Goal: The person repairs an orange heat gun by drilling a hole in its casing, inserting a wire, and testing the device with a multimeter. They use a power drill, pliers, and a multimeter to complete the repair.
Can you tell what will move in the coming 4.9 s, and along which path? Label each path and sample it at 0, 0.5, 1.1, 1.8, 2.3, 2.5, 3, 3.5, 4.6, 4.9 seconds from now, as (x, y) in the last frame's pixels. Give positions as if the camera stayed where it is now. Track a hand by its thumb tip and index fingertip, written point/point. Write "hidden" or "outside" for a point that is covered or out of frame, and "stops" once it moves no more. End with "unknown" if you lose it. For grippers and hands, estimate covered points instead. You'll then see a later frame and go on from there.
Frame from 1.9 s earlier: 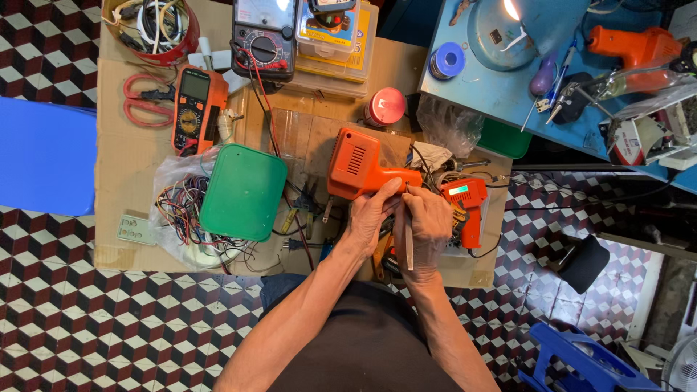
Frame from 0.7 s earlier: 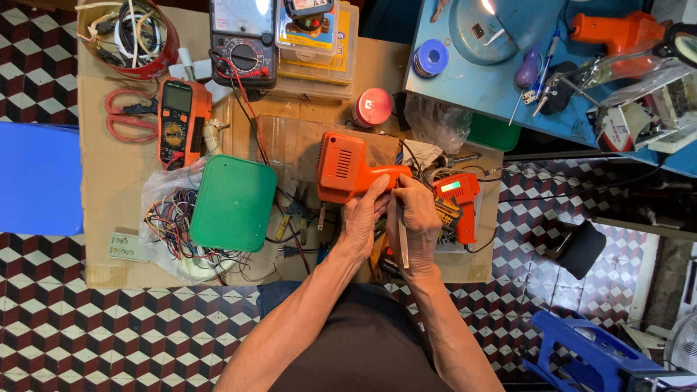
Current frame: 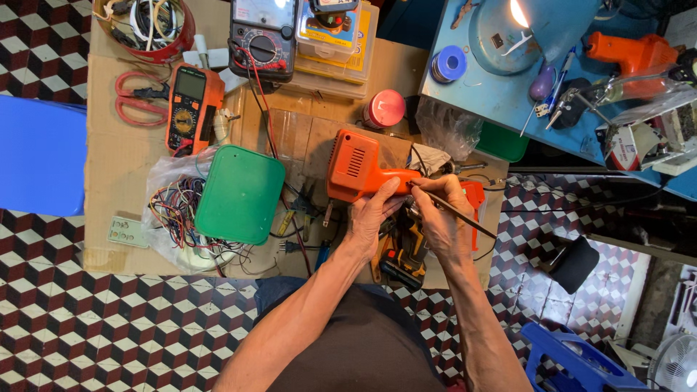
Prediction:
thin flat metal file: (455, 212) (438, 233) (434, 234) (435, 238) (426, 238) (493, 235) (544, 195) (475, 221) (464, 212) (529, 182)
right hand: (416, 189)/(422, 189) (408, 196)/(416, 191) (406, 201)/(414, 197) (414, 204)/(419, 184) (412, 203)/(412, 177) (455, 196)/(460, 181) (507, 201)/(482, 210) (431, 194)/(430, 187) (417, 192)/(419, 186) (481, 172)/(456, 182)

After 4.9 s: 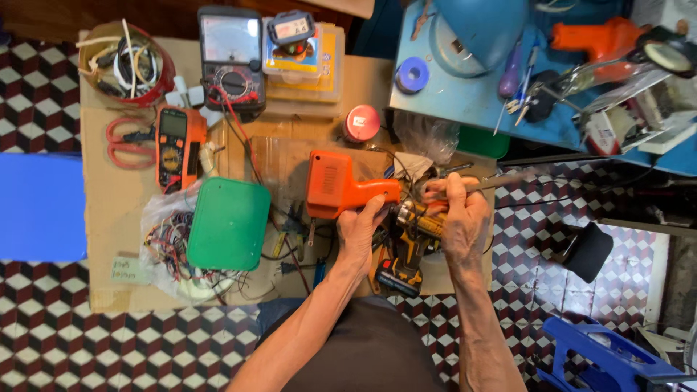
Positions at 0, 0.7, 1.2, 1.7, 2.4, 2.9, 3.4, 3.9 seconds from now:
large orange heat gun: (340, 187) (341, 186) (338, 190) (338, 192) (336, 180) (338, 173) (357, 189) (354, 204)
thin flat metal file: (501, 180) (491, 93) stops
yellow and black cordless drill: (416, 234) (416, 234) (416, 234) (416, 234) (416, 234) (416, 234) (416, 234) (449, 239)
left hand: (378, 197)/(381, 190) (376, 197)/(384, 193) (373, 201)/(380, 195) (380, 206)/(387, 209) (373, 207)/(389, 190) (379, 197)/(391, 186) (374, 164)/(356, 139) (357, 170)/(341, 150)
right hand: (455, 175)/(435, 188) (441, 171)/(438, 166) (403, 195)/(394, 186) (403, 191)/(391, 188) (404, 187)/(392, 189) (407, 180)/(397, 182) (461, 239)/(457, 239) (412, 249)/(430, 248)

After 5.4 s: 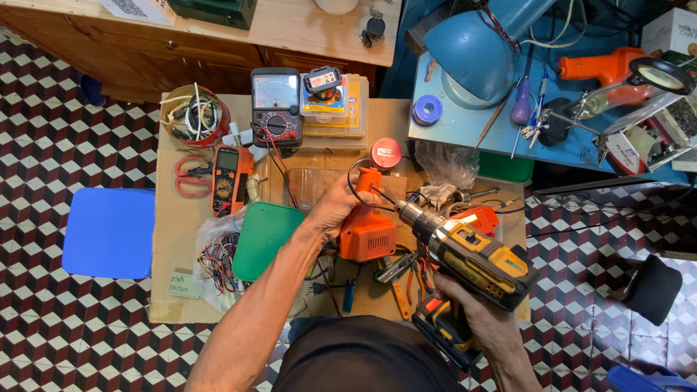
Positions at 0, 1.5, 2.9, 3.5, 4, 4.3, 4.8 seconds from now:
large orange heat gun: (366, 226) (368, 228) (363, 238) (344, 180) (352, 191) (346, 198) (343, 202)
yellow and black cordless drill: (468, 261) (474, 254) (476, 296) (539, 361) (522, 306) (503, 297) (503, 297)
left hand: (372, 197)/(373, 180) (376, 197)/(372, 182) (386, 207)/(382, 196) (416, 232)/(382, 213) (388, 269)/(372, 238) (386, 261)/(394, 237) (358, 245)/(363, 226)
right hand: (443, 282)/(443, 270) (443, 275)/(443, 272) (435, 314)/(444, 294) (514, 348)/(518, 340) (500, 304)/(495, 303) (481, 303)/(481, 311) (445, 227)/(443, 226)

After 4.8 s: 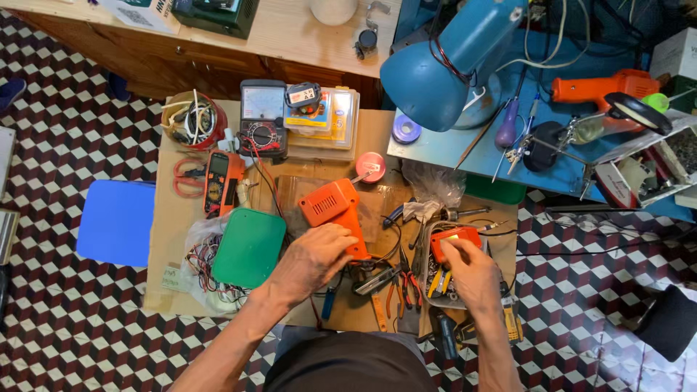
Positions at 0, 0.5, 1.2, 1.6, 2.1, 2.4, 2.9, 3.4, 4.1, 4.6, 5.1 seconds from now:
large orange heat gun: (334, 212) (335, 205) (341, 204) (367, 218) (354, 225) (345, 214) (330, 218) (335, 224) (347, 213) stops
left hand: (346, 257)/(352, 239) (322, 232)/(299, 188) (326, 229)/(316, 183) (342, 259)/(351, 178) (319, 252)/(373, 199) (346, 246)/(359, 187) (333, 252)/(342, 193) (330, 227)/(347, 194) (346, 195)/(363, 194) (350, 188)/(364, 193) (258, 173)/(265, 164)
right hand: (447, 245)/(447, 241) (338, 240)/(369, 200) (345, 231)/(367, 202) (366, 242)/(377, 243) (361, 267)/(365, 251) (347, 261)/(364, 213) (335, 255)/(362, 203) (344, 236)/(357, 214) (354, 208)/(357, 205) (358, 202)/(357, 202) (355, 198)/(357, 197)

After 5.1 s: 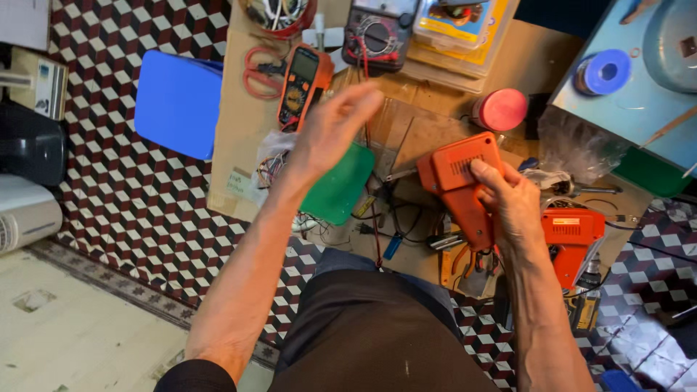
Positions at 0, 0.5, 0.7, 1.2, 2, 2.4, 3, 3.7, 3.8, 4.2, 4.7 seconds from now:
large orange heat gun: (463, 180) (467, 201) (460, 204) (458, 194) (500, 182) stops
green plastic lid: (340, 185) (340, 185) (340, 185) (340, 185) (374, 167) (369, 164) (352, 181) (266, 145) (269, 147) (261, 147) (261, 147)
clear plastic bag of wires: (276, 169) (276, 169) (276, 169) (276, 169) (276, 169) (276, 169) (276, 169) (329, 182) (336, 182) (352, 174) (340, 172)
left hand: (368, 107)/(369, 92) (285, 231)/(278, 225) (320, 245)/(311, 241) (303, 255)/(290, 246) (371, 190)/(343, 158) (358, 172)/(328, 145) (330, 179)/(321, 153) (244, 138)/(248, 127) (248, 140)/(247, 126) (304, 213)/(284, 202) (319, 225)/(323, 223)
right hand: (478, 167)/(472, 162) (485, 188)/(485, 184) (478, 189)/(480, 182) (476, 181)/(480, 172) (467, 278)/(492, 264) (395, 244)/(408, 231) (365, 215)/(384, 189) (305, 210)/(333, 176) (309, 210)/(332, 171) (363, 181)/(372, 166) (338, 180)/(350, 172)

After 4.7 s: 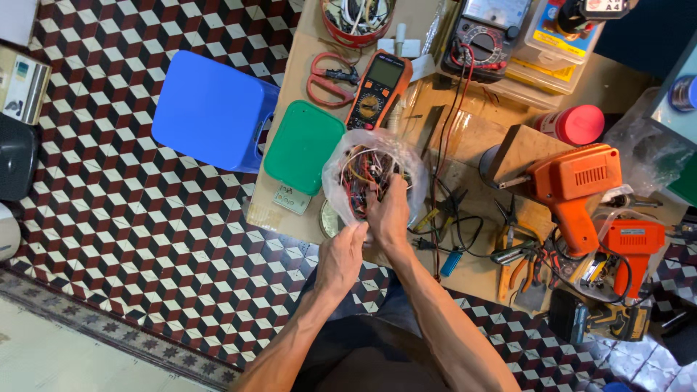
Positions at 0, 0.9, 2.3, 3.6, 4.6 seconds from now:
clear plastic bag of wires: (372, 177) (375, 169) (377, 183) (391, 188) (266, 6)
left hand: (361, 231)/(361, 230) (359, 198)/(363, 202) (349, 166)/(341, 150) (398, 191)/(381, 162) outside
right hand: (376, 185)/(390, 176) (430, 210)/(433, 223) (401, 229)/(399, 225) (370, 228)/(366, 216) (370, 246)/(377, 218)

